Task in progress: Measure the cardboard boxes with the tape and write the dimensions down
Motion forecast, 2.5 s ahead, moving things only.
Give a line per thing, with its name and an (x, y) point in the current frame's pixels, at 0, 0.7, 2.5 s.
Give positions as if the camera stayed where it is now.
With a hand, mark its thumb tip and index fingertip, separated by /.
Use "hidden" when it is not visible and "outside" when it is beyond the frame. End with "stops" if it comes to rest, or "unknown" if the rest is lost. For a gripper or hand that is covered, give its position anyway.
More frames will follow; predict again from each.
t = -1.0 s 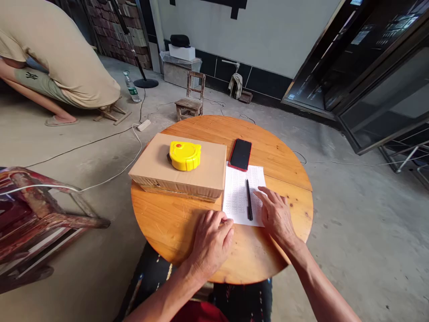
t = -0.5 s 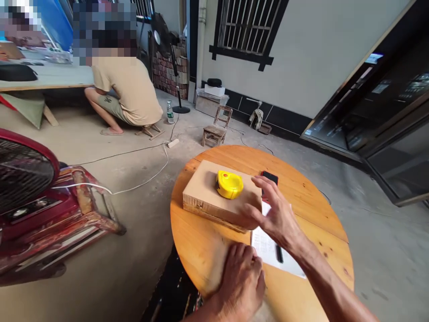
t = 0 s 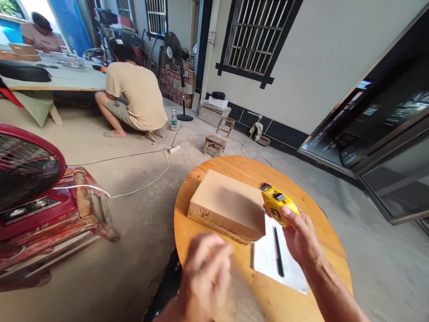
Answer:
yellow tape measure: (278, 205) (291, 268) (313, 245)
brown cardboard box: (227, 207) (228, 212) (234, 216)
left hand: (222, 257)/(233, 243) (198, 226)/(193, 210) (202, 210)/(190, 190)
right hand: (282, 206)/(272, 198) (309, 292)/(282, 251) (305, 238)/(286, 224)

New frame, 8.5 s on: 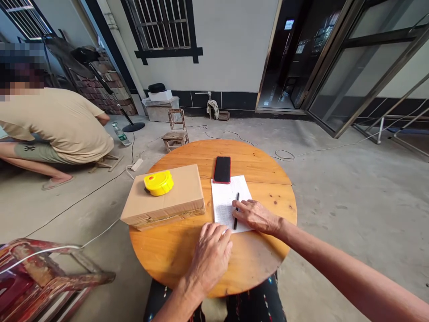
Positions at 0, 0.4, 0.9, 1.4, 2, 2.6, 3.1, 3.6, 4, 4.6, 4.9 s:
black pen: (237, 211) (279, 205) (261, 226) (250, 225) stops
right hand: (240, 214)/(238, 217) (273, 203)/(263, 204) (247, 221)/(243, 222) (235, 220)/(234, 227) stops

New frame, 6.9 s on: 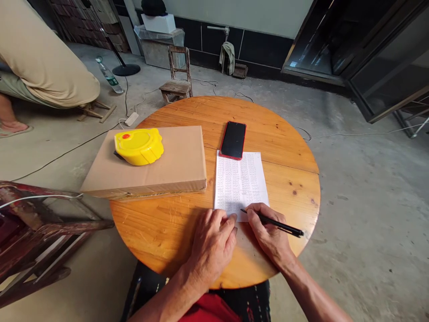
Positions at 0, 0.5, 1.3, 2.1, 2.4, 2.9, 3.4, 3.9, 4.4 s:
yellow tape measure: (139, 146) (139, 146) (139, 146) (139, 146) (139, 146) (139, 146) (139, 146) (134, 143) (223, 257)
black pen: (273, 223) (270, 223) (282, 222) (248, 186) stops
left hand: (231, 227)/(238, 219) (230, 228)/(238, 220) (231, 227)/(238, 219) (226, 228)/(234, 222) (226, 228)/(233, 222) (221, 236)/(232, 229) (217, 238)/(228, 240) (217, 233)/(224, 233) (216, 229)/(226, 224)
right hand: (249, 210)/(246, 215) (249, 211)/(246, 216) (257, 207)/(253, 211) (256, 181)/(243, 173) (277, 203)/(264, 196) (282, 210)/(268, 206) (294, 209)/(290, 197) (116, 168)/(120, 122) (256, 286)/(202, 223)

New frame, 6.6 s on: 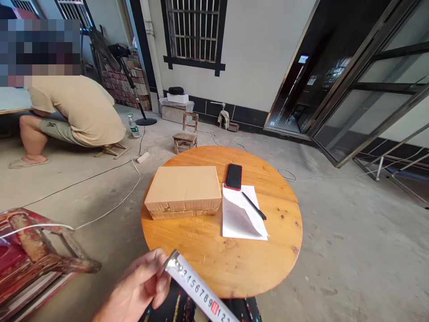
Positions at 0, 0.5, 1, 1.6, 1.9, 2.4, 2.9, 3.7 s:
yellow tape measure: hidden hidden (254, 186) (250, 179) (251, 181) (254, 186) (252, 197) (248, 219)
brown cardboard box: (184, 191) (184, 191) (187, 191) (188, 195) (189, 194) (187, 195) (188, 200) (177, 199)
left hand: (161, 259)/(158, 279) (132, 221)/(133, 219) (153, 193)/(152, 182) (155, 191)/(157, 183) (155, 192)/(155, 184) (153, 196)/(154, 186) (150, 209)/(148, 196) (132, 230)/(131, 211)

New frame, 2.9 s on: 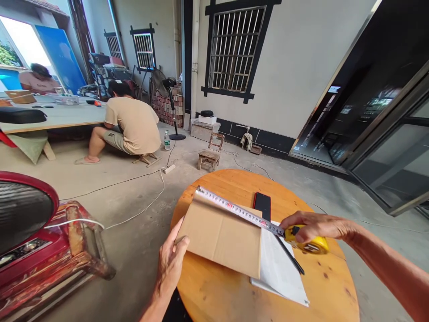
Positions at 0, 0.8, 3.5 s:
yellow tape measure: (295, 247) (293, 278) (284, 216)
brown cardboard box: (221, 233) (212, 230) (211, 233)
left hand: (186, 235)/(183, 218) (172, 257)/(168, 232) (173, 229)/(175, 215)

